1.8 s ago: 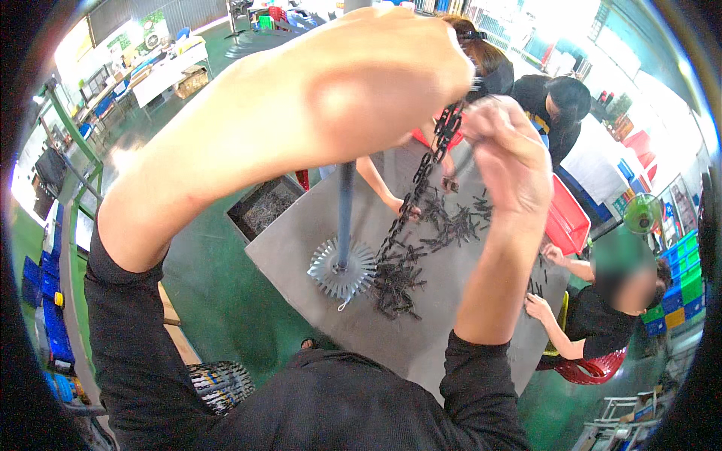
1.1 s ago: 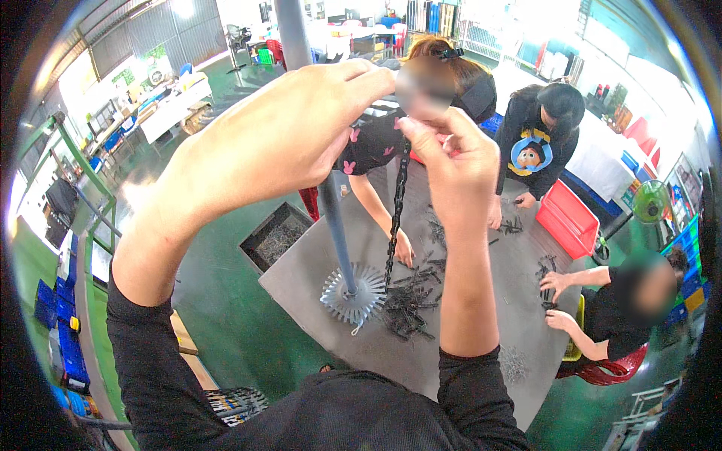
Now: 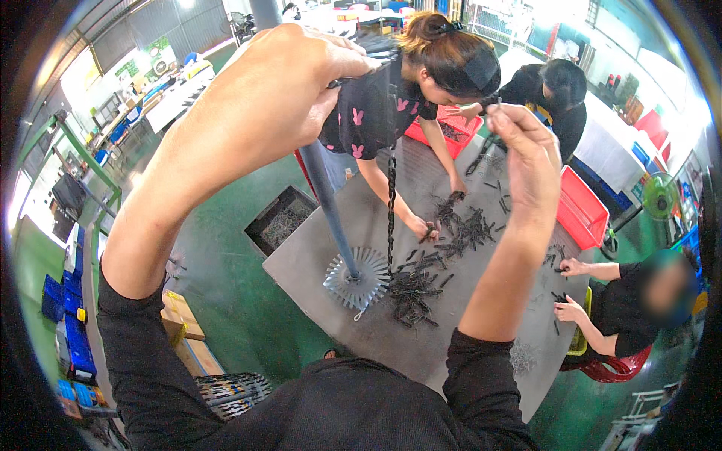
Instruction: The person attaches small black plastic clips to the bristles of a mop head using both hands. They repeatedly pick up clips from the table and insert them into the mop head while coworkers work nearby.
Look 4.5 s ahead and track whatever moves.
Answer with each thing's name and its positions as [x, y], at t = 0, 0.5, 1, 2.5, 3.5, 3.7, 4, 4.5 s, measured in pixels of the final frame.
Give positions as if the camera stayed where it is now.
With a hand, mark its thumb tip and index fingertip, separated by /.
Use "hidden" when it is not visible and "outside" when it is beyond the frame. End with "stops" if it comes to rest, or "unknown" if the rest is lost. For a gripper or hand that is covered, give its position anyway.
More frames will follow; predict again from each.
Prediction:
metal pole rack with spoked discs: [319, 180] [322, 175] [313, 175] [302, 208] [95, 224] [92, 213] [133, 207] [118, 217]
chain of black clips: [391, 197] [395, 180] [435, 193] hidden hidden hidden hidden hidden
left hand: [327, 85]/[360, 65] [350, 90]/[375, 52] [328, 83]/[364, 60] [278, 113]/[318, 76] [54, 177]/[57, 161] unknown
right hand: [494, 120]/[486, 111] [398, 88]/[401, 80] [475, 100]/[465, 93] [307, 151]/[318, 117] [105, 189]/[111, 189] [118, 204]/[124, 205] [128, 219]/[133, 217] [115, 223]/[114, 209]

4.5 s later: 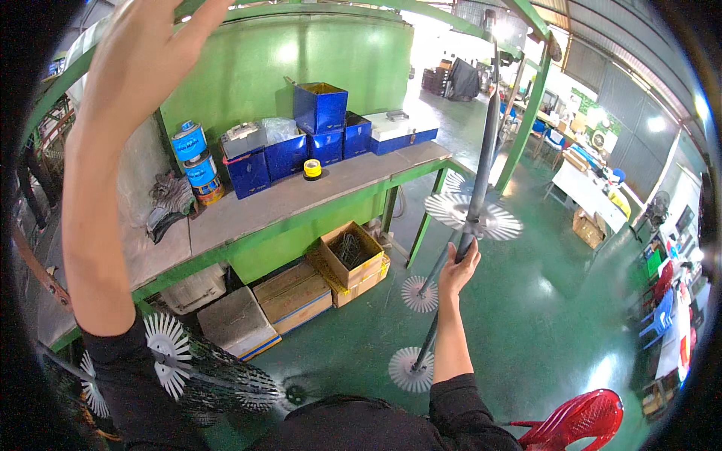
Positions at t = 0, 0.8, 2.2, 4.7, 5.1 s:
metal pole rack with spoked discs: [463, 250] [439, 250] hidden hidden hidden
metal pole rack loaded with black clips: [209, 374] [204, 370] [245, 345] hidden hidden
left hand: outside [61, 350]/[47, 304] outside/[133, 446] unknown
right hand: [453, 245]/[473, 239] [439, 231]/[460, 232] [99, 304]/[109, 300] unknown

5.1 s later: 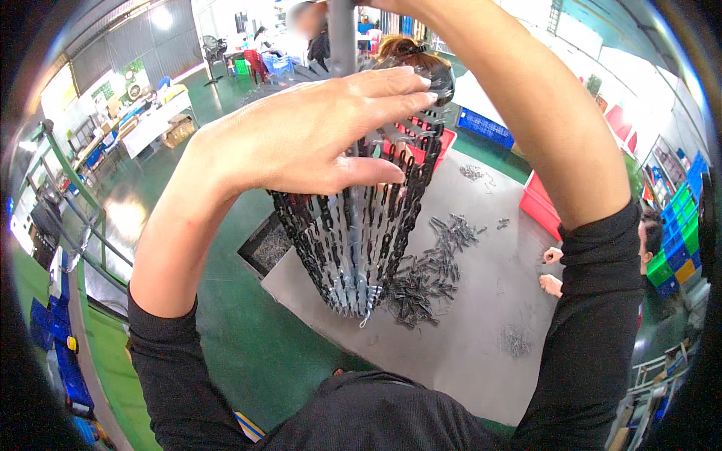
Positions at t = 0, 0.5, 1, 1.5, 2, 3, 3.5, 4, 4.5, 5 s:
metal pole rack loaded with black clips: [352, 209] [378, 199] [393, 193] [384, 182] [386, 189] [393, 194] [394, 188] [399, 199] [401, 203] [400, 189]
chain of black clips: hidden hidden [429, 197] [427, 181] [435, 183] hidden hidden hidden hidden hidden
chain of black clips: hidden hidden hidden hidden hidden [428, 189] [467, 185] hidden hidden hidden
left hand: [383, 168]/[435, 95] [407, 155]/[440, 101] [413, 161]/[440, 113] [399, 143]/[430, 104] [404, 149]/[438, 109] [409, 147]/[433, 102] [401, 140]/[433, 98] [409, 145]/[439, 101] [408, 135]/[445, 105] [404, 133]/[443, 100]
right hand: outside [481, 110]/[480, 102] [429, 141]/[436, 132] [423, 129]/[429, 125] [448, 139]/[442, 131] [429, 128]/[429, 123] [472, 136]/[471, 129] [433, 123]/[437, 118] [449, 126]/[446, 121] [468, 127]/[474, 118]

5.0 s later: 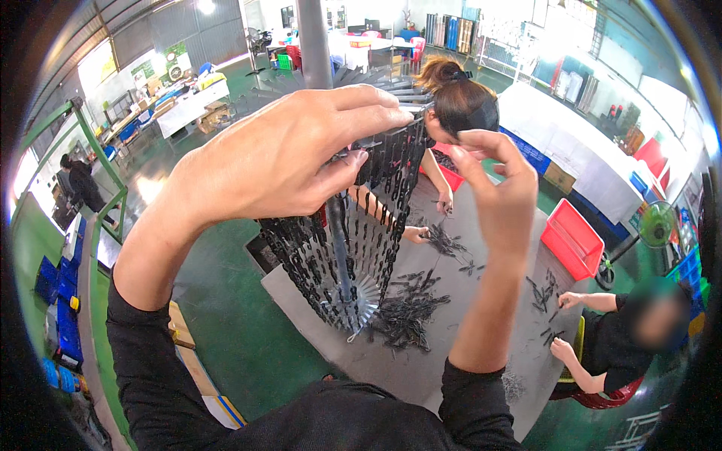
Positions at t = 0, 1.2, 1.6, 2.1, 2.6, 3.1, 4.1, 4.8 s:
metal pole rack loaded with black clips: [336, 225] [332, 243] [331, 221] [327, 234] [327, 226] [333, 223] [324, 234] [329, 233]
chain of black clips: hidden hidden hidden [392, 221] [436, 218] hidden hidden hidden
left hand: [351, 159]/[405, 118] [348, 145]/[402, 114] [334, 141]/[394, 102] [347, 149]/[384, 111] [335, 134]/[388, 109] [341, 138]/[396, 99] [330, 132]/[386, 116] [357, 135]/[393, 112]
right hand: [454, 150]/[464, 139] [438, 143]/[436, 134] [463, 152]/[471, 143] [399, 136]/[403, 133] [466, 151]/[459, 148] [411, 138]/[419, 131] [484, 172]/[482, 165] [410, 135]/[415, 130]

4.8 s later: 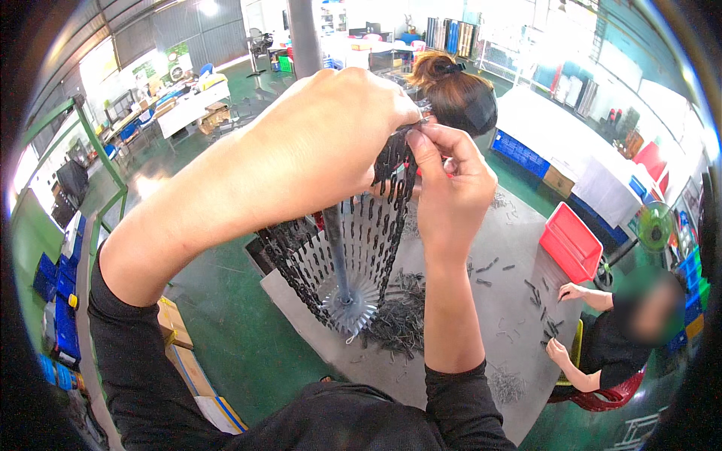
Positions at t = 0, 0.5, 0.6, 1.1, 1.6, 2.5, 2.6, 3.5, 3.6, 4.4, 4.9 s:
metal pole rack loaded with black clips: [334, 231] [335, 223] [335, 215] [345, 210] [339, 216] [335, 220] [336, 221] [338, 203] [337, 205] [342, 217] [350, 217]
chain of black clips: [400, 214] [444, 200] [444, 221] hidden hidden hidden hidden hidden hidden hidden hidden
left hand: [364, 135]/[398, 114] [362, 121]/[404, 109] [355, 116]/[397, 104] [367, 126]/[413, 97] [359, 131]/[397, 112] [373, 131]/[405, 111] [368, 132]/[400, 118] [352, 128]/[412, 114] [352, 132]/[414, 115] [370, 137]/[404, 111] [369, 133]/[412, 119]
right hand: [415, 137]/[419, 132] [470, 147]/[460, 140] [480, 152]/[474, 146] [416, 133]/[421, 128] [428, 139]/[425, 132] [413, 136]/[417, 135] [413, 138]/[415, 134] [472, 169]/[479, 160] [463, 158]/[469, 147] [419, 137]/[428, 135] [430, 140]/[431, 140]

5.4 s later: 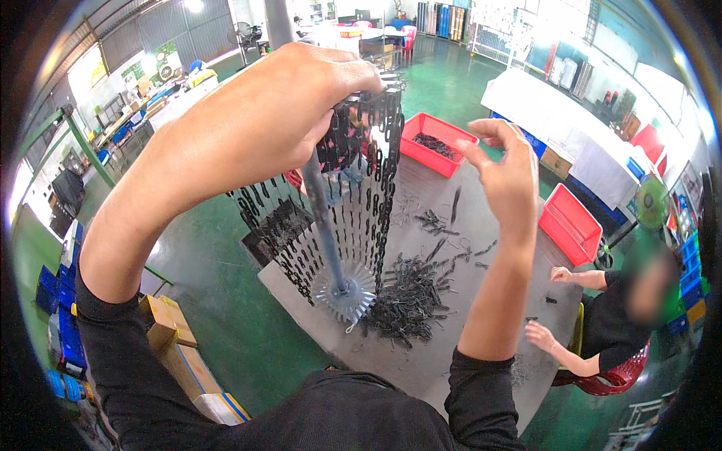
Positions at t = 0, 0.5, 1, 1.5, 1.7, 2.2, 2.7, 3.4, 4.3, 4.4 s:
metal pole rack loaded with black clips: [318, 201] [316, 209] [311, 207] [314, 204] [309, 204] [313, 212] [311, 199] [319, 224] [294, 202] [295, 203]
chain of black clips: hidden [385, 200] [432, 211] hidden hidden hidden hidden hidden hidden hidden
left hand: [322, 107]/[379, 81] [345, 112]/[376, 88] [319, 105]/[367, 84] [324, 118]/[373, 70] [327, 118]/[358, 85] [328, 107]/[370, 90] [318, 110]/[374, 79] [348, 110]/[374, 90] [328, 125]/[346, 94] [320, 125]/[339, 98]
right hand: [464, 138]/[470, 132] [390, 113]/[395, 110] [475, 127]/[461, 125] [381, 120]/[393, 106] [381, 115]/[387, 106] [414, 117]/[411, 110] [429, 122]/[440, 111] [417, 101]/[411, 97] [368, 106]/[376, 100] [369, 103]/[374, 99]

